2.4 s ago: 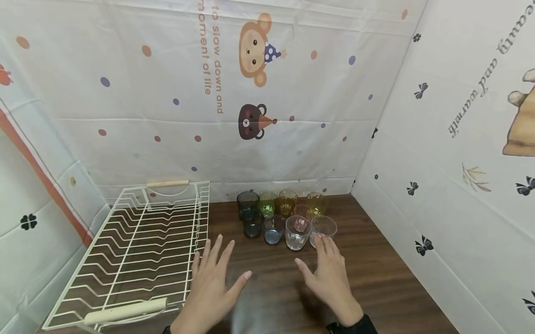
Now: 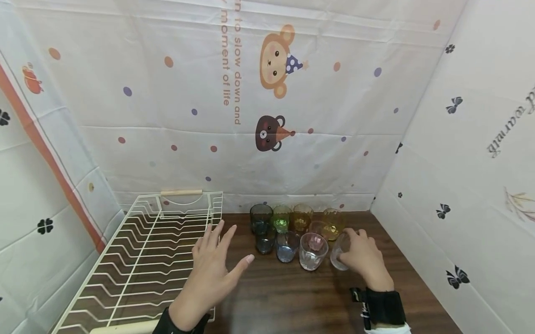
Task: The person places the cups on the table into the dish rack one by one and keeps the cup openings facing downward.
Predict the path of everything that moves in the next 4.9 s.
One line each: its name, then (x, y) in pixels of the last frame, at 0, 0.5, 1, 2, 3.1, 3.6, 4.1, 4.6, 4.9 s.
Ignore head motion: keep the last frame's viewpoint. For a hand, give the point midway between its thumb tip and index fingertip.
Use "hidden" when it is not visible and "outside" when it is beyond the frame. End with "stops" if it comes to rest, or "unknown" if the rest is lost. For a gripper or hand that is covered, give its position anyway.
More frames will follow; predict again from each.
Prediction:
clear glass cup: (342, 251) (349, 235) (322, 224) (271, 245) (256, 258) (230, 246) (189, 212) (190, 216) (194, 214)
left hand: (246, 243) (246, 244) (247, 244) (250, 240) (256, 245) (232, 232) (197, 204) stops
right hand: (348, 245) (356, 233) (334, 223) (285, 243) (266, 251) (274, 244) (297, 240) (307, 244) (307, 244)

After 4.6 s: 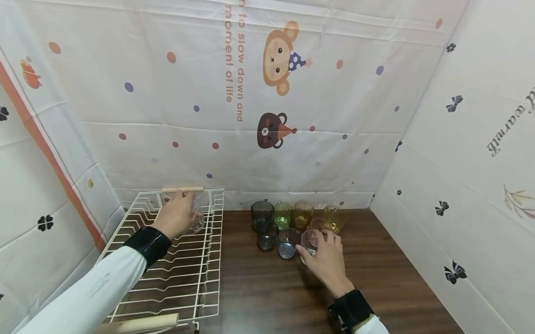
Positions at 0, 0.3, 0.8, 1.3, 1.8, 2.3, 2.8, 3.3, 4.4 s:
clear glass cup: (192, 213) (196, 211) (200, 204) (205, 201) (205, 201) (205, 201) (202, 205) stops
left hand: (197, 206) (199, 205) (204, 197) (207, 193) (206, 193) (205, 193) (209, 190) (218, 196) (235, 246)
right hand: (309, 241) (309, 241) (313, 241) (313, 242) (313, 242) (312, 242) (312, 241) (313, 241) (319, 241)

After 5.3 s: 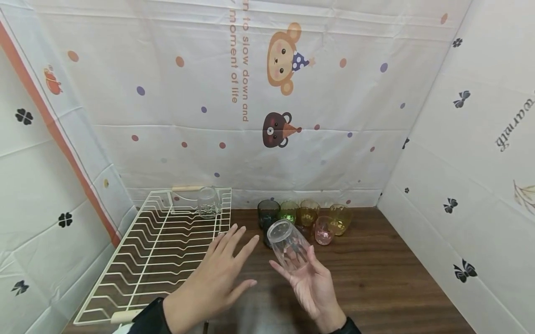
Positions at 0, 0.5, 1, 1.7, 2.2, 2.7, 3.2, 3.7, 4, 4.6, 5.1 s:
clear glass cup: (288, 245) (275, 252) (271, 260) (267, 257) (252, 248) (225, 229) (205, 219) (202, 221) (203, 219) stops
left hand: (258, 261) (276, 253) (277, 259) (270, 256) (254, 241) (226, 222) (205, 210) (202, 213) (203, 213) (208, 212) (211, 213)
right hand: (305, 243) (291, 249) (283, 253) (282, 250) (287, 246) (296, 236) (296, 234) (296, 236) (295, 237) stops

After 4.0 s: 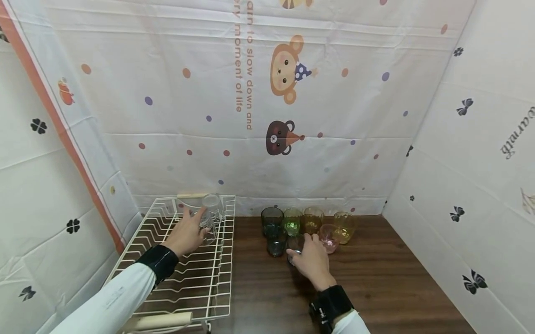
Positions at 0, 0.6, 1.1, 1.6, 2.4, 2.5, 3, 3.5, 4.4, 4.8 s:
pale blue glass cup: (294, 250) (296, 251) (297, 252) (298, 251) (298, 252) (298, 252) (299, 252) (301, 252) (299, 243) (304, 237)
left hand: (206, 219) (212, 218) (214, 219) (216, 219) (216, 220) (216, 220) (215, 219) (214, 218) (223, 223) (234, 229)
right hand: (298, 245) (298, 248) (299, 248) (299, 248) (299, 248) (299, 248) (299, 248) (302, 248) (307, 242) (312, 238)

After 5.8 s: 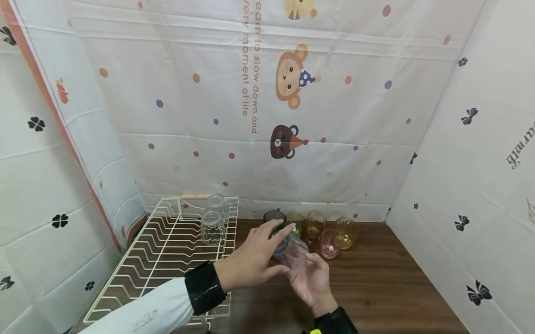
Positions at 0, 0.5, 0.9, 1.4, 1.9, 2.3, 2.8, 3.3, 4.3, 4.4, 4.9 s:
pale blue glass cup: (290, 249) (290, 252) (289, 252) (282, 252) (264, 246) (239, 238) (212, 233) (208, 238) (212, 245) stops
left hand: (293, 250) (297, 256) (295, 257) (289, 255) (271, 247) (243, 239) (217, 232) (213, 240) (214, 246) stops
right hand: (295, 247) (296, 253) (293, 254) (289, 248) (299, 236) (305, 231) (323, 232) (325, 236) (328, 238) stops

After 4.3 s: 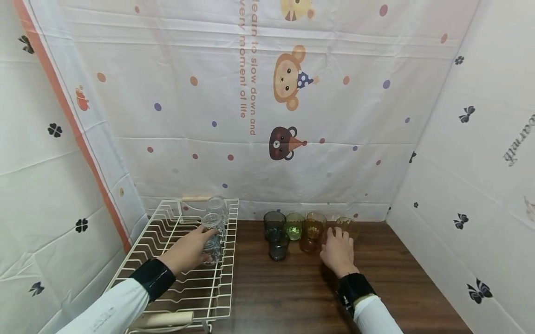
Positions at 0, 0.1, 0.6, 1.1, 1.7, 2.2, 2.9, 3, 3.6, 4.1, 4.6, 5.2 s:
pink glass cup: (325, 241) (325, 241) (325, 241) (325, 241) (327, 246) (328, 249) (317, 254) (315, 252) (314, 246) (308, 249) (288, 267) (290, 283)
left hand: (214, 249) (215, 249) (215, 249) (216, 249) (217, 249) (215, 239) (208, 232) (208, 232) (209, 232) (237, 235) (292, 273) (294, 285)
right hand: (328, 239) (329, 240) (328, 242) (328, 242) (329, 246) (331, 247) (320, 251) (321, 248) (326, 240) (319, 243) (295, 255) (292, 270)

